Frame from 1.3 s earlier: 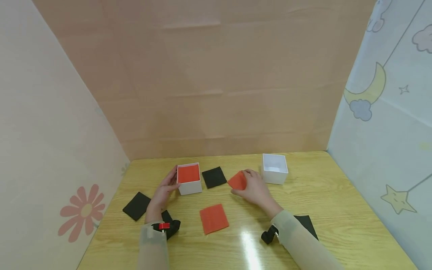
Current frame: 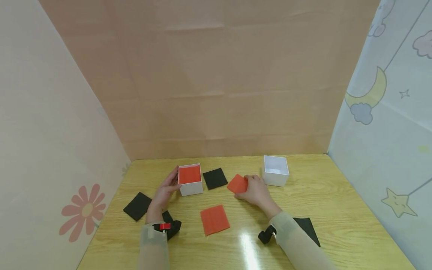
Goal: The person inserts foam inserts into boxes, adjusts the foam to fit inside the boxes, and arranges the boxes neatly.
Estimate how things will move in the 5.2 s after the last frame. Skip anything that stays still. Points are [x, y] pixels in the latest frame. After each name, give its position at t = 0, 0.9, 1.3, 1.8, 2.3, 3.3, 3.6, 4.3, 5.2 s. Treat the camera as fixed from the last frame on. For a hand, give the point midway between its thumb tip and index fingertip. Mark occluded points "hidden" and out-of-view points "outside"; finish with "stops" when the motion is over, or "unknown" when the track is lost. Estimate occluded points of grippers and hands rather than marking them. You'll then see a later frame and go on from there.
red foam square: [238, 184] [239, 185] [240, 185] [240, 186] [241, 186] [238, 182] [230, 183] [217, 181] [193, 168]
right hand: [244, 188] [245, 188] [244, 187] [246, 189] [246, 188] [242, 185] [234, 184] [222, 184] [195, 170]

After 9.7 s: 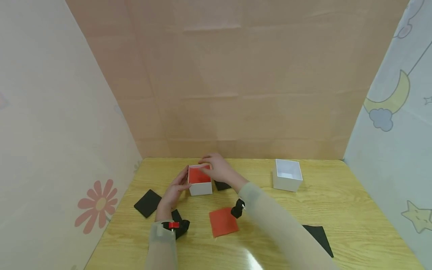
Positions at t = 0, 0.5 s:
right hand: [202, 168] [219, 174]

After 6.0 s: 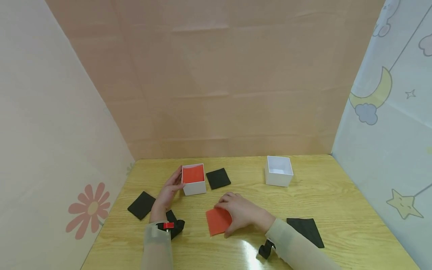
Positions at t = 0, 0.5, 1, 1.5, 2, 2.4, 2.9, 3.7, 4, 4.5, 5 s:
red foam square: [219, 221] [219, 221] [216, 209] [208, 186] [201, 176] [197, 169] [191, 167] [192, 172] stops
right hand: [221, 224] [221, 224] [217, 211] [210, 188] [203, 178] [199, 170] [193, 169] [193, 174] stops

